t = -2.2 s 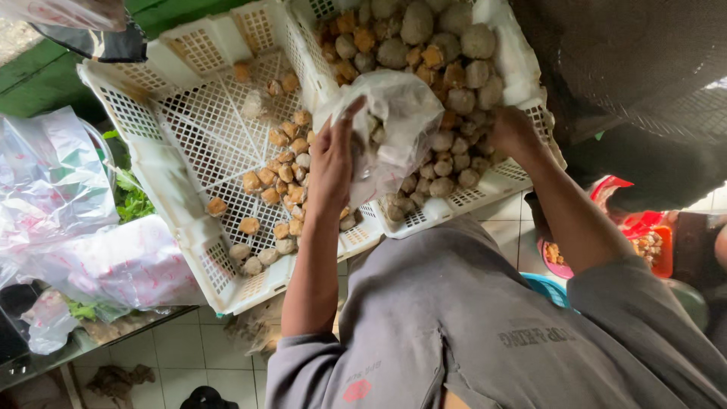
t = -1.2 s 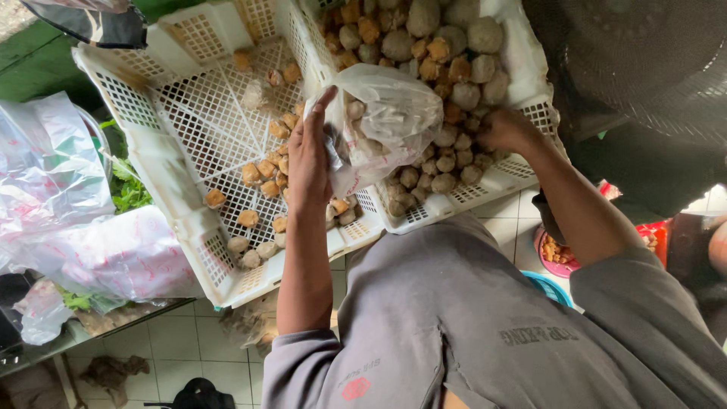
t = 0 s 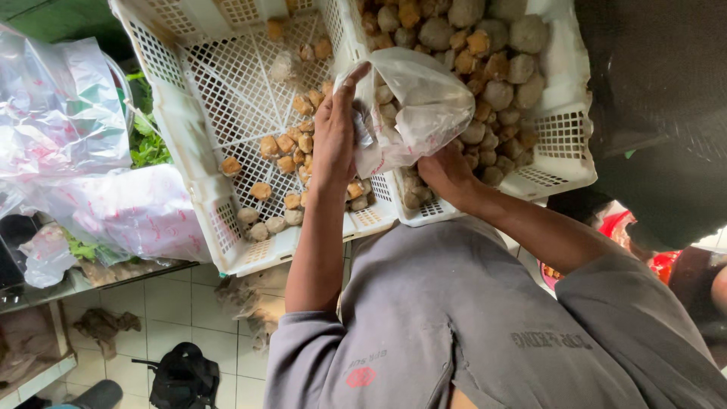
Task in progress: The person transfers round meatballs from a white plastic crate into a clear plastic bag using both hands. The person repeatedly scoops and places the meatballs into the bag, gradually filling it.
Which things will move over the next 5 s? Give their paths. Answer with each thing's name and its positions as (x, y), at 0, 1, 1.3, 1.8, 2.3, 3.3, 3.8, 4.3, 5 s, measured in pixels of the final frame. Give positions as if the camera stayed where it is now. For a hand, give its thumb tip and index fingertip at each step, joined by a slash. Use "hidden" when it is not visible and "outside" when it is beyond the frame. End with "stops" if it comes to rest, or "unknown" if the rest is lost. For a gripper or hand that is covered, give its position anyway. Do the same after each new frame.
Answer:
left hand: (348, 81)/(365, 67) (343, 85)/(363, 71) (343, 86)/(361, 71) (345, 78)/(366, 63) (347, 85)/(368, 69) (349, 84)/(367, 71) (356, 89)/(373, 74) (326, 81)/(345, 61) (335, 71)/(352, 51)
right hand: (414, 159)/(414, 147) (407, 138)/(406, 122) (406, 137)/(405, 125) (410, 151)/(413, 136) (486, 132)/(461, 135) (413, 146)/(408, 132) (433, 189)/(426, 164) (469, 139)/(471, 123) (505, 146)/(502, 136)

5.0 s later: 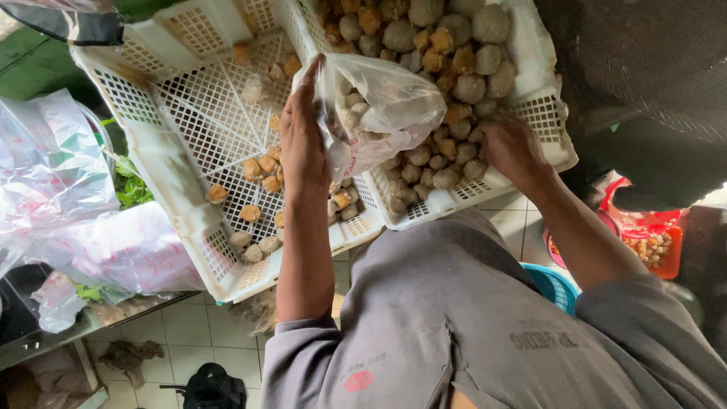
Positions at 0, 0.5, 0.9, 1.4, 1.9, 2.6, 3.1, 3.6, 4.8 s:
clear plastic bag: (377, 111) (368, 113) (368, 113) (371, 110) (372, 106) (374, 108) (373, 109) (374, 109) (389, 101)
handful of small grey meatballs: hidden hidden hidden hidden hidden hidden (429, 148) (415, 132) hidden
left hand: (301, 88)/(317, 65) (285, 96)/(302, 73) (289, 96)/(305, 72) (294, 94)/(311, 71) (297, 88)/(315, 63) (304, 88)/(323, 63) (299, 95)/(319, 71) (337, 101)/(354, 81) (334, 82)/(357, 69)
right hand: (489, 135)/(484, 125) (445, 142)/(447, 131) (434, 160)/(422, 143) (433, 160)/(420, 142) (407, 158)/(392, 139) (390, 147)/(385, 129) (414, 163)/(413, 151) (445, 94)/(392, 105) (413, 84)/(415, 40)

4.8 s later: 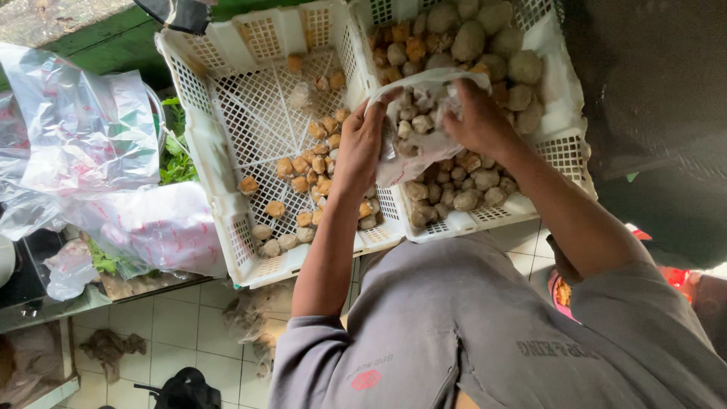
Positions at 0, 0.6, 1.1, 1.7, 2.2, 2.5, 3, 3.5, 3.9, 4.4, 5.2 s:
clear plastic bag: (423, 125) (429, 63) (406, 84) (409, 81) (411, 81) (407, 86) (410, 86) (412, 82) (413, 80) (417, 74) (408, 80)
handful of small grey meatballs: hidden hidden hidden hidden hidden (490, 145) hidden hidden hidden (443, 156) (407, 99)
left hand: (380, 99)/(400, 91) (354, 24)/(374, 24) (368, 87)/(380, 72) (369, 88)/(382, 73) (368, 88)/(380, 75) (366, 90)/(377, 77) (370, 91)/(382, 79) (371, 95)/(384, 80) (370, 94)/(382, 81) (370, 91)/(384, 79) (375, 93)/(386, 75)
right hand: (446, 114)/(453, 76) (509, 49)/(516, 41) (433, 165)/(424, 146) (438, 159)/(428, 138) (434, 163)/(422, 142) (493, 150)/(493, 142) (450, 179)/(444, 171) (430, 165)/(422, 150) (428, 163)/(427, 156) (438, 167)/(436, 150) (453, 47)/(415, 58)

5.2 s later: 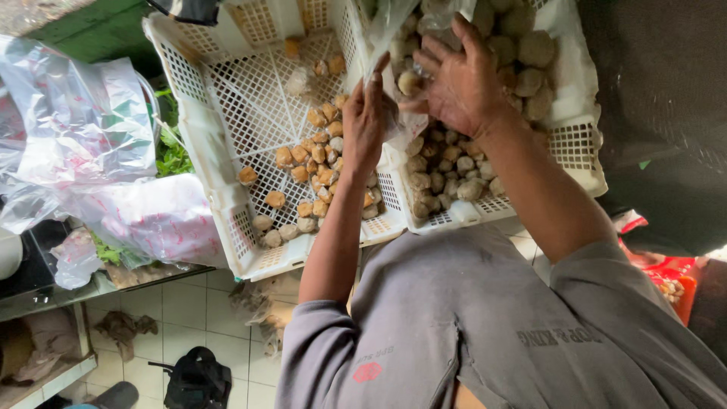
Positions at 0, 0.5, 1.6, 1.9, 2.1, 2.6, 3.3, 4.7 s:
right hand: (459, 26)/(418, 38) (451, 146)/(444, 132) (432, 145)/(429, 126) (445, 153)/(442, 133) (438, 147)/(431, 128) (437, 151)/(423, 129) (434, 143)/(426, 133) (456, 139)/(455, 131)

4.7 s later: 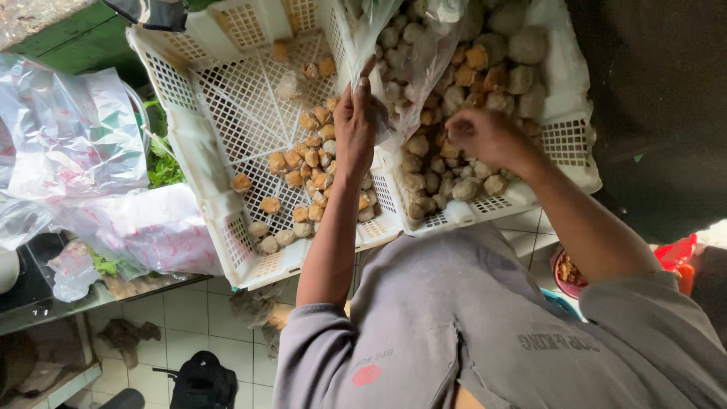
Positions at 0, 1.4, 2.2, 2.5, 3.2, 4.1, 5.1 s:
clear plastic bag: (409, 62) (415, 64) (415, 63) (413, 56) (414, 56) (414, 51) (415, 79)
right hand: (451, 137)/(449, 129) (422, 151)/(428, 146) (396, 142)/(392, 126) (404, 140)/(401, 122) (400, 150)/(401, 129) (469, 90)/(433, 100) (437, 165)/(433, 160)

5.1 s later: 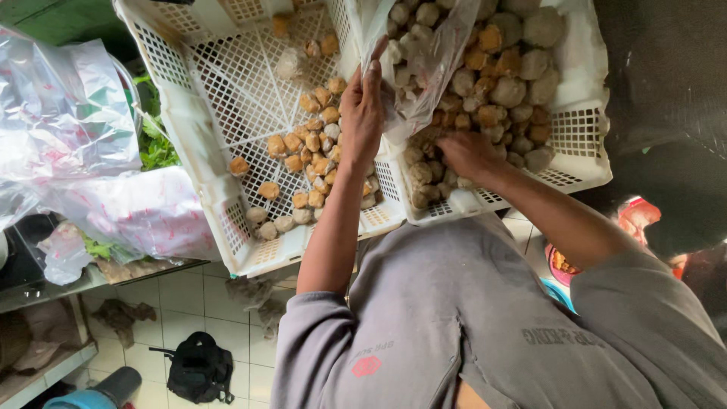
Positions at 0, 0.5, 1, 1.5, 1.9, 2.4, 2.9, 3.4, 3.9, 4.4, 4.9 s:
clear plastic bag: (423, 59) (424, 47) (425, 56) (423, 57) (421, 58) (421, 62) (424, 62) (429, 49) stops
handful of small grey meatballs: hidden hidden hidden hidden hidden (454, 133) hidden hidden hidden hidden (449, 148)
right hand: (440, 151)/(435, 146) (436, 138)/(442, 119) (433, 148)/(419, 141) (429, 155)/(420, 151) (425, 154)/(421, 153) (444, 137)/(441, 130) (441, 160)/(439, 161) (433, 180)/(431, 167) (423, 186)/(426, 173) (432, 189)/(422, 175) (438, 169)/(421, 158)

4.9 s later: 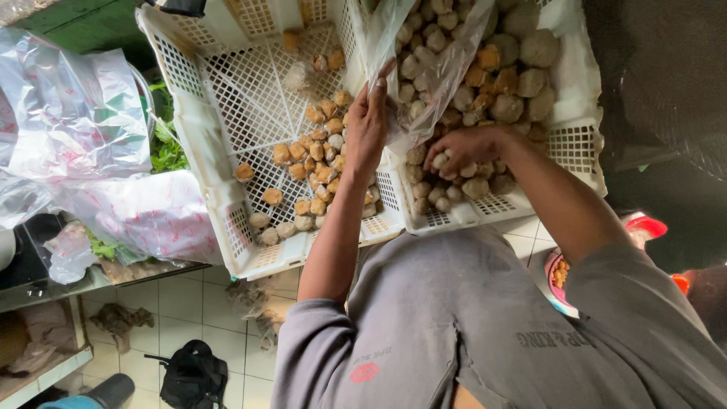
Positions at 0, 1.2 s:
right hand: (439, 182)/(422, 171) (448, 170)/(444, 167)

